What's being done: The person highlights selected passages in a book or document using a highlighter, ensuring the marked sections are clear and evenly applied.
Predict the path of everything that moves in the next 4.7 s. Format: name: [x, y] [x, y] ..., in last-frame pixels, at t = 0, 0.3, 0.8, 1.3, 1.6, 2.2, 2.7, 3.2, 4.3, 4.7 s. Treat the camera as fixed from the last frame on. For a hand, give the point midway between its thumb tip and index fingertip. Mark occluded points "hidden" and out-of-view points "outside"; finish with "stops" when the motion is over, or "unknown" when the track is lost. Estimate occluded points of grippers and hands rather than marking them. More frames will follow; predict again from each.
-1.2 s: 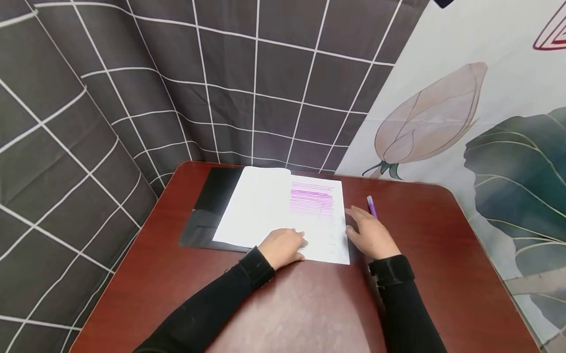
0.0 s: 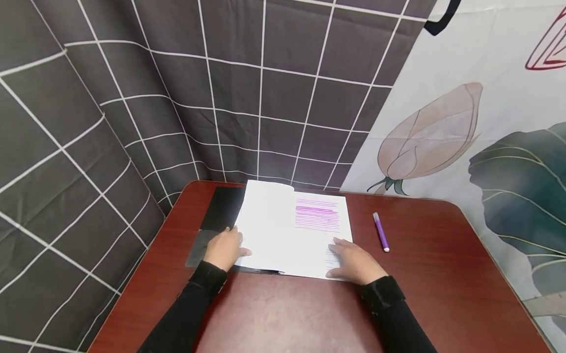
left hand: [248, 246] [249, 242] [251, 231] [258, 223] [284, 220] [321, 265] [314, 267] [315, 267] [245, 247] [244, 244]
right hand: [333, 262] [333, 263] [333, 262] [333, 261] [335, 260] [331, 257] [355, 240] [330, 257] stops

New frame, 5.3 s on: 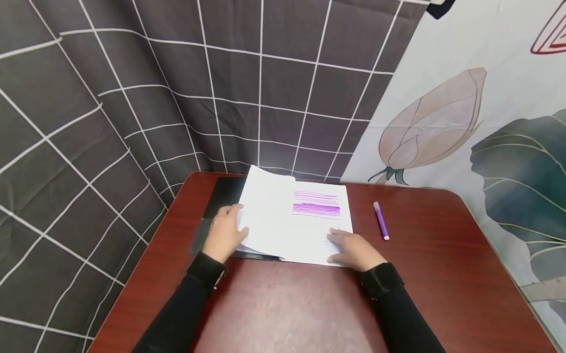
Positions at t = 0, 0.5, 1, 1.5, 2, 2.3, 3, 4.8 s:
left hand: [246, 218] [266, 209] [318, 236] [316, 259] [314, 256] [301, 240] [238, 232] [307, 259]
right hand: [332, 249] [332, 249] [332, 252] [342, 245] [333, 242] [333, 248] [332, 248] [347, 226]

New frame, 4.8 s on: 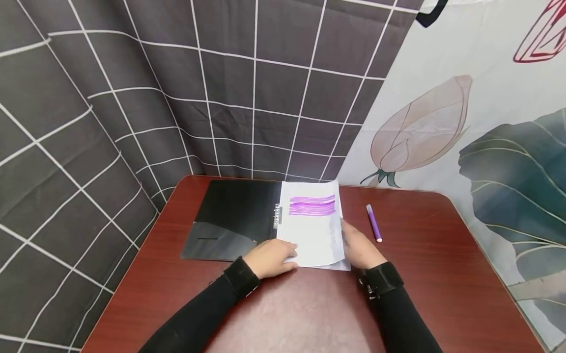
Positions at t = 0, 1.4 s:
left hand: [301, 262] [201, 220]
right hand: [340, 228] [328, 250]

